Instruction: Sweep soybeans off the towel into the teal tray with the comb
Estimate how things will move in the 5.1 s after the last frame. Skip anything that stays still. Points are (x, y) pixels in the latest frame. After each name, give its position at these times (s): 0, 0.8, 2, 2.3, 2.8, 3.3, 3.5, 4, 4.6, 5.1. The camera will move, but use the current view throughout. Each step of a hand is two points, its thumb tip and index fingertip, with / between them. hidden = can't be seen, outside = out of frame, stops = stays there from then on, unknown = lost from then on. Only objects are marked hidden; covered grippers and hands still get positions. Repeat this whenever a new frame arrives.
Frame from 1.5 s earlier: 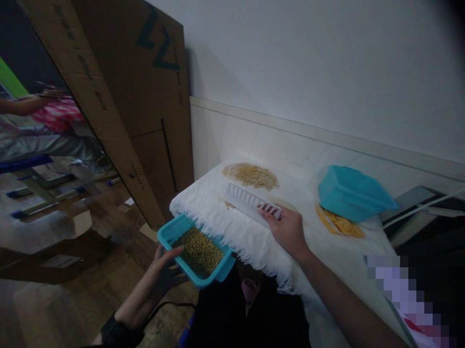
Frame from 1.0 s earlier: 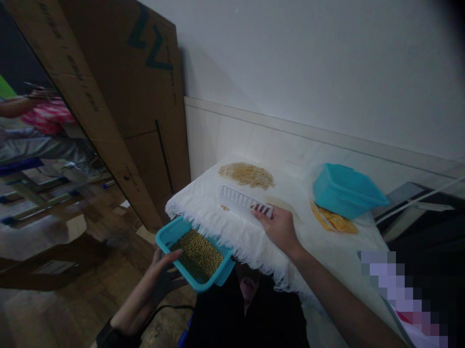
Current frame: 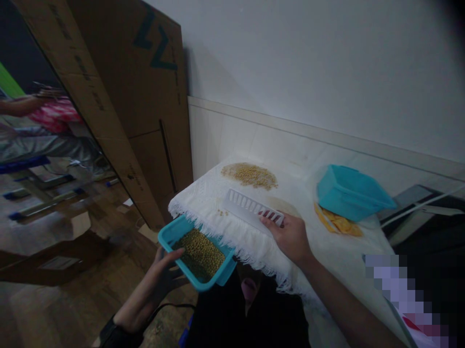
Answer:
white plastic comb: (254, 212) (250, 218) (265, 213) (265, 212) (262, 216) (259, 220) (261, 223) (251, 225) (258, 210) (252, 214)
small cluster of loose soybeans: (222, 213) hidden (229, 204) (229, 205) (228, 208) (226, 212) (225, 214) (221, 221) (227, 203) (223, 210)
right hand: (261, 216)/(259, 222) (258, 223)/(255, 225) (273, 217)/(272, 221) (272, 218)/(272, 223) (269, 222)/(269, 231) (268, 227)/(265, 232) (268, 230)/(264, 234) (260, 231)/(256, 235) (266, 215)/(263, 218) (260, 219)/(258, 224)

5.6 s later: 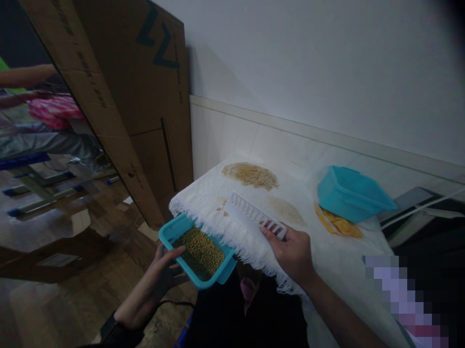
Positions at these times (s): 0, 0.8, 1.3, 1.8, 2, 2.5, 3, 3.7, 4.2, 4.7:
white plastic comb: (256, 218) (251, 217) (250, 215) (242, 216) (240, 217) (251, 210) (238, 214) (244, 228) (275, 214) (257, 212)
small cluster of loose soybeans: (223, 210) (223, 213) (221, 213) (218, 216) (218, 219) hidden hidden hidden hidden hidden
right hand: (264, 227)/(260, 231) (258, 224)/(256, 230) (258, 223)/(254, 226) (251, 221)/(250, 230) (249, 224)/(246, 227) (257, 217)/(255, 223) (247, 219)/(246, 229) (251, 233)/(249, 241) (280, 217)/(280, 218) (264, 216)/(263, 220)

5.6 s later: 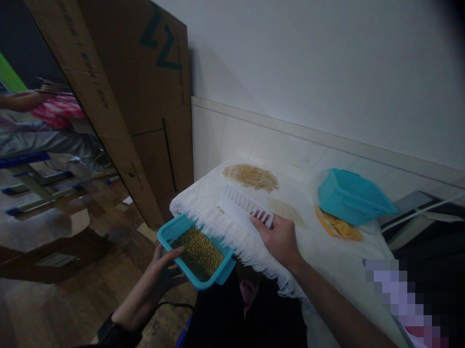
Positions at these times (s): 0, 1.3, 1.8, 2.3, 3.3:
white plastic comb: (245, 211) (235, 214) (234, 214) (225, 199) (272, 205)
right hand: (254, 217)/(253, 224) (243, 220)/(242, 228) (239, 217)/(238, 225) (227, 202)/(228, 205) (274, 207)/(277, 211)

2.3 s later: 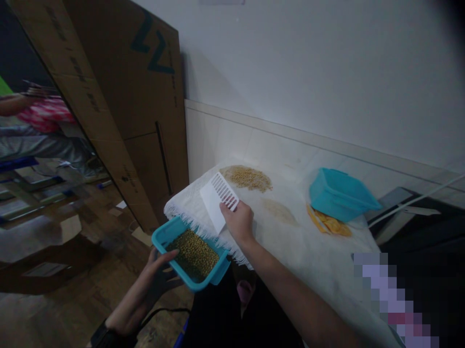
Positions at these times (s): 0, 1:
white plastic comb: (219, 201) (265, 205)
right hand: (221, 204)/(222, 207) (267, 207)/(270, 210)

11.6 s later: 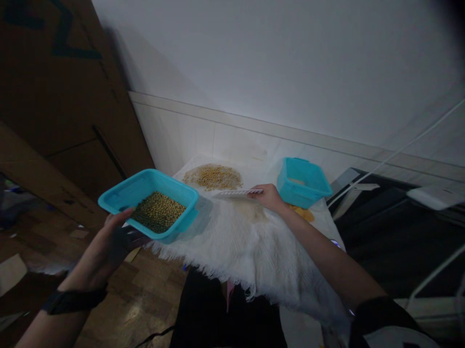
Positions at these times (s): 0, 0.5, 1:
right hand: (248, 195)/(247, 196) (243, 189)/(244, 189) (238, 192)/(239, 191)

